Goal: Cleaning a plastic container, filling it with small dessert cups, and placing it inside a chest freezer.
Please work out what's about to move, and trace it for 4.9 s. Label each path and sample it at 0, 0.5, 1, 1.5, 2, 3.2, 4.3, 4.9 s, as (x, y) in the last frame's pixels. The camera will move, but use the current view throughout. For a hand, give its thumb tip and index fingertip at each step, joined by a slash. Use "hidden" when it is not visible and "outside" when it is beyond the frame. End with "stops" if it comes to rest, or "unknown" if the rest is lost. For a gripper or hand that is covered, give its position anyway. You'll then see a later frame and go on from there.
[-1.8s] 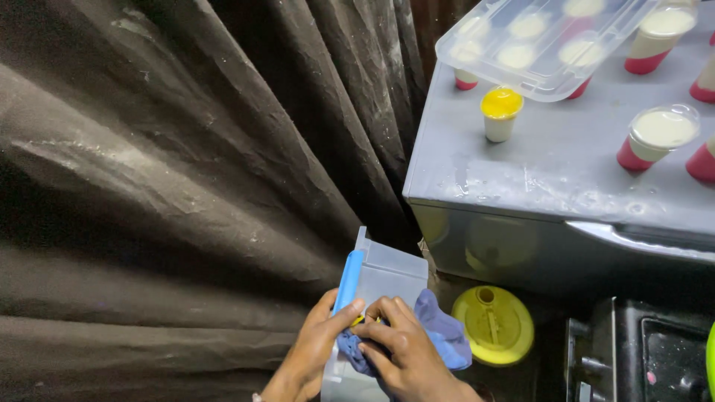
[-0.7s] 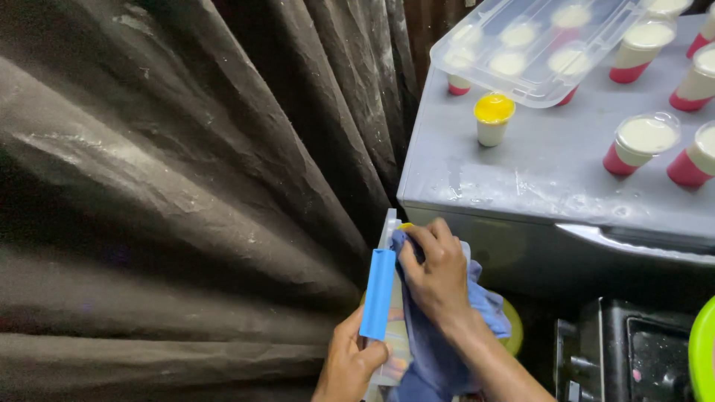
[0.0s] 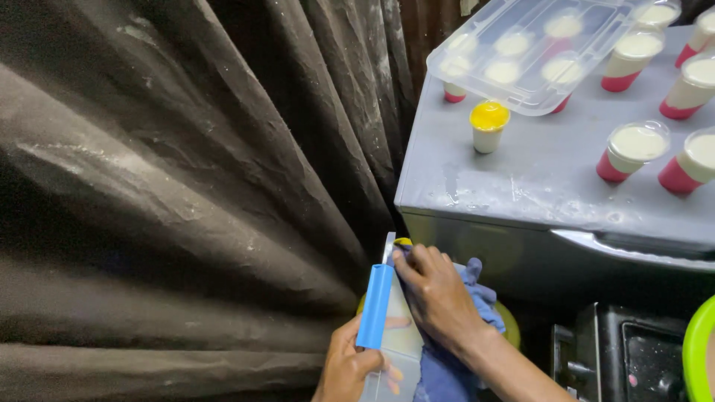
clear plastic container with blue latches: (402, 329) (407, 334) (412, 315) (411, 307) (412, 307) (446, 315) (442, 316) (439, 325)
blue cloth: (452, 329) (461, 332) (461, 291) (460, 299) (463, 311) (485, 304) (481, 315) (437, 278)
left hand: (386, 368)/(407, 321) (393, 363)/(404, 329) (388, 348)/(396, 310) (380, 340)/(391, 304) (379, 342)/(382, 315) (415, 350)/(429, 304) (403, 361)/(389, 281) (403, 358)/(411, 304)
right hand: (402, 285)/(393, 252) (414, 291)/(402, 256) (401, 299)/(392, 276) (411, 323)/(384, 292) (414, 339)/(388, 335) (412, 263)/(406, 255) (413, 322)/(413, 315) (438, 297)/(440, 286)

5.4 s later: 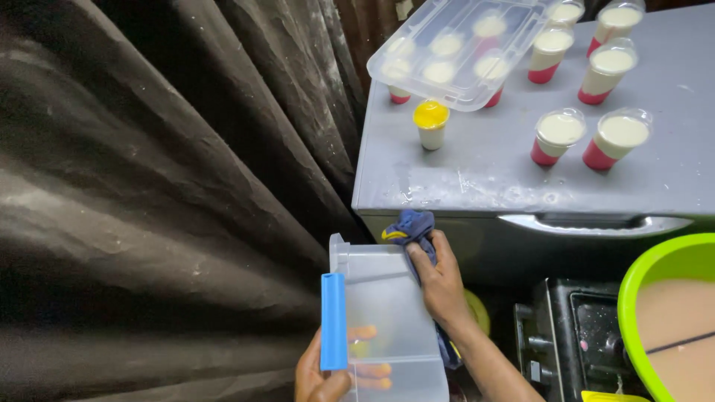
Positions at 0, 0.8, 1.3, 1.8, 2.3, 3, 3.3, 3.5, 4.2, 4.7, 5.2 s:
clear plastic container with blue latches: (383, 322) (332, 295) (350, 273) (372, 278) (367, 325) (359, 311) (398, 301) (419, 297) (417, 311) (402, 317) (397, 339)
blue cloth: (416, 240) (432, 349) (403, 298) (406, 270) (438, 292) (428, 291) (341, 311) (363, 300) (374, 298) (385, 331) (417, 386)
left hand: (351, 376)/(364, 323) (295, 367)/(302, 302) (360, 310)/(323, 267) (377, 316)/(369, 278) (304, 278)/(264, 232) (268, 272)/(267, 271) (289, 286)/(288, 275) (289, 295)/(295, 281) (305, 303)/(306, 293) (319, 302)/(315, 288) (327, 348)/(330, 307)
right hand: (412, 245)/(409, 238) (430, 310)/(423, 317) (422, 314)/(412, 249) (399, 339)/(379, 273) (444, 296)/(412, 254) (440, 234)/(441, 263) (331, 341)/(305, 320) (332, 320)/(308, 297) (338, 325)/(320, 298) (370, 284)/(362, 252) (423, 365)/(407, 337)

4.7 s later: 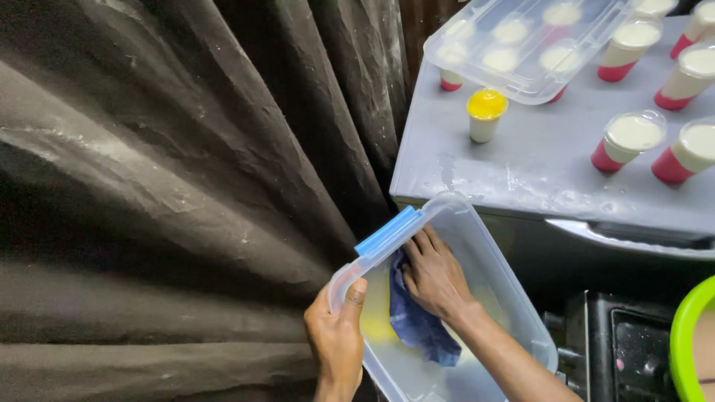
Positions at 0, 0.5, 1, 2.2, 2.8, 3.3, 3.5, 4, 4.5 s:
clear plastic container with blue latches: (445, 307) (434, 327) (461, 312) (457, 335) (463, 330) (446, 332) (449, 342) (437, 338) (463, 366)
blue cloth: (418, 318) (440, 375) (375, 292) (436, 292) (402, 330) (453, 284) (457, 293) (481, 359) (459, 328)
left hand: (362, 282)/(357, 267) (363, 327)/(368, 287) (357, 317)/(356, 283) (391, 335)/(395, 291) (378, 330)/(385, 293) (376, 335)/(382, 295) (387, 339)/(393, 299) (364, 337)/(371, 316) (392, 343)/(400, 311)
right hand: (406, 269)/(402, 237) (448, 355)/(433, 327) (387, 309)/(366, 284) (432, 295)/(410, 283) (411, 315)/(387, 296) (474, 258)/(467, 240) (479, 257)/(485, 247) (498, 337)/(506, 327) (456, 323)/(442, 299)

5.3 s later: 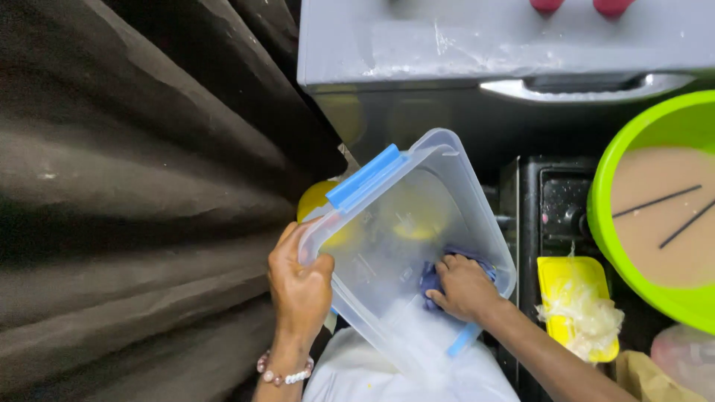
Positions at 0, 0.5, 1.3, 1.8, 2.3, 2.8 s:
clear plastic container with blue latches: (408, 251) (401, 245) (407, 235) (401, 201) (424, 189) (367, 179)
blue cloth: (447, 279) (413, 309) (389, 311) (412, 248) (406, 211) (424, 216)
left hand: (323, 264)/(337, 218) (313, 267)/(324, 223) (326, 246)/(335, 198) (310, 240)/(309, 201) (312, 213)/(305, 172) (262, 217)/(245, 180)
right hand: (427, 293)/(440, 272) (406, 335)/(391, 337) (386, 300)/(385, 302) (415, 245)/(426, 223) (329, 201)/(313, 175) (394, 264)/(381, 261)

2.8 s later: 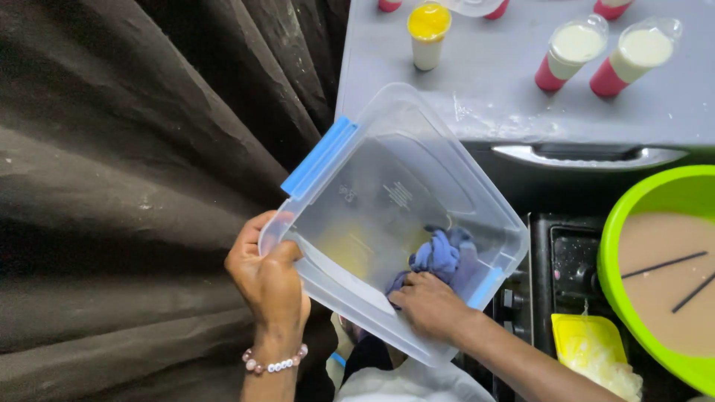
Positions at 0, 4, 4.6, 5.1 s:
clear plastic container with blue latches: (393, 223) (378, 136) (392, 133) (400, 129)
pink and white dessert cup: (569, 54) (569, 54) (569, 55) (466, 29)
left hand: (300, 251)/(289, 217) (268, 110)/(258, 113) (273, 126)/(270, 129) (273, 123)/(276, 129)
right hand: (409, 306)/(396, 303) outside (577, 56)/(568, 16) (459, 45)/outside

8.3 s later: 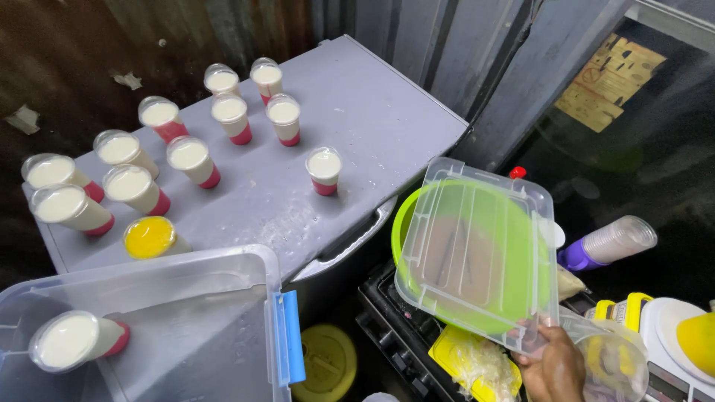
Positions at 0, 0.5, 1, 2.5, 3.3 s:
clear plastic container with blue latches: hidden hidden (156, 376) (168, 367) (164, 363)
clear plastic lid: (478, 255) (473, 252) (463, 242) hidden hidden
pink and white dessert cup: (324, 171) (324, 171) (324, 171) (139, 341) outside
right hand: (538, 328)/(532, 320) (512, 321)/(528, 311) (348, 214)/(366, 162) (160, 366)/(123, 326) (64, 365)/(48, 317)

